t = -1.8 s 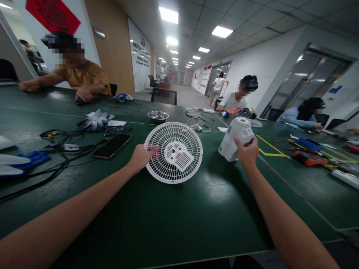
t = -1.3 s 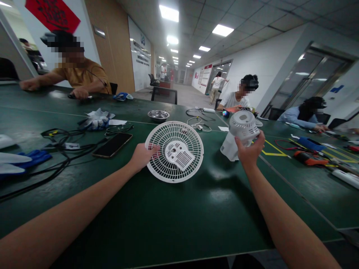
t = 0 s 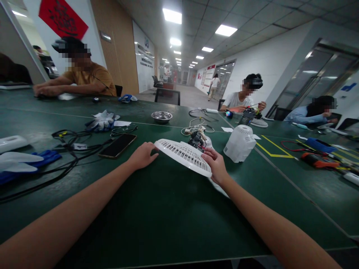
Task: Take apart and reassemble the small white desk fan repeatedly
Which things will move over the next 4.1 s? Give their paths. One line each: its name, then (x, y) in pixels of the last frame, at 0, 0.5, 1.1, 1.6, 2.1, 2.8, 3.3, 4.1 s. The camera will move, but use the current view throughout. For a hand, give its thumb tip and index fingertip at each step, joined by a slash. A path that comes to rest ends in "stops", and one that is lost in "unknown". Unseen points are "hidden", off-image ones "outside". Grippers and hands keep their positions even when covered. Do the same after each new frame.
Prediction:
white fan grille with motor: (184, 155) (178, 173) (177, 175) (177, 180) (173, 185) (174, 181) (178, 183) (179, 183)
white vented motor cover: (206, 142) (206, 142) (201, 144) (187, 156) (185, 159) (185, 156) (182, 158) (182, 159)
right hand: (201, 155)/(203, 149) (194, 161)/(199, 150) (212, 145)/(206, 142) (194, 169)/(197, 145) (191, 172)/(194, 143) (187, 171)/(195, 142) (191, 177)/(189, 148) (191, 177)/(189, 148)

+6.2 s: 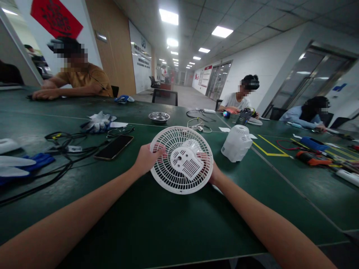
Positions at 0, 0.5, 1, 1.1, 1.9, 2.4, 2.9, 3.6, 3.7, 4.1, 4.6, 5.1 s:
white fan grille with motor: (182, 160) (171, 156) (169, 153) (168, 153) (169, 154) (174, 153) (173, 152) (173, 153) (174, 154) stops
white vented motor cover: (195, 152) (214, 149) (218, 148) (218, 148) (218, 148) (218, 148) (218, 148) (218, 148) (218, 148) (218, 148) hidden hidden
stack of white motor covers: (237, 143) (237, 143) (238, 139) (241, 137) (222, 136) (233, 135) (236, 139) (236, 138) (236, 139) (234, 143) stops
white vented motor cover: hidden hidden hidden hidden (226, 129) (239, 128) (240, 131) (240, 130) (240, 131) (245, 128) (205, 145) (194, 145)
left hand: (166, 149)/(165, 148) (159, 148)/(157, 147) (158, 147)/(155, 147) (158, 147)/(155, 147) (157, 146)/(154, 147) (162, 144)/(159, 147) (161, 145)/(158, 147) (161, 146)/(159, 147) (161, 146)/(159, 147) (161, 146)/(159, 147) (162, 146)/(159, 149) (162, 146)/(159, 151)
right hand: (198, 152)/(195, 151) (220, 147)/(227, 140) (229, 147)/(244, 145) (232, 144)/(246, 143) (216, 148)/(230, 142) (227, 148)/(243, 143) (233, 145)/(249, 137) (236, 142)/(251, 135) (237, 142)/(250, 135) (240, 140)/(255, 133) (206, 153)/(213, 145) (196, 156)/(201, 150)

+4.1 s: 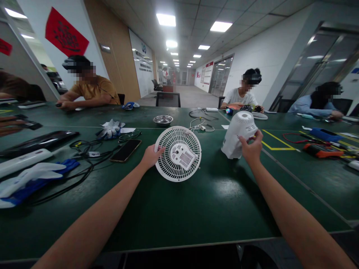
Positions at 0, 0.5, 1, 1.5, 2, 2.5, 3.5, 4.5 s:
white fan grille with motor: (178, 154) (178, 153) (180, 153) (180, 154) (179, 154) (181, 154) (191, 164) (178, 167)
white vented motor cover: (245, 126) (206, 144) (197, 145) (192, 142) stops
left hand: (166, 147)/(164, 148) (166, 148)/(165, 150) (167, 148)/(165, 152) (167, 147)/(166, 152) (168, 151)/(167, 153) (168, 149)/(165, 153) (167, 154)/(166, 159) (160, 153)/(157, 157)
right hand: (240, 137)/(255, 129) (208, 151)/(215, 143) (199, 155)/(204, 149) (200, 158)/(201, 160) (195, 160)/(197, 165) (197, 151)/(189, 157) unknown

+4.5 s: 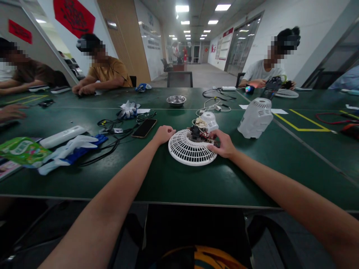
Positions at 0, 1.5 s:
left hand: (175, 131)/(173, 135) (165, 124)/(164, 129)
right hand: (209, 145)/(211, 138) (216, 123)/(218, 120)

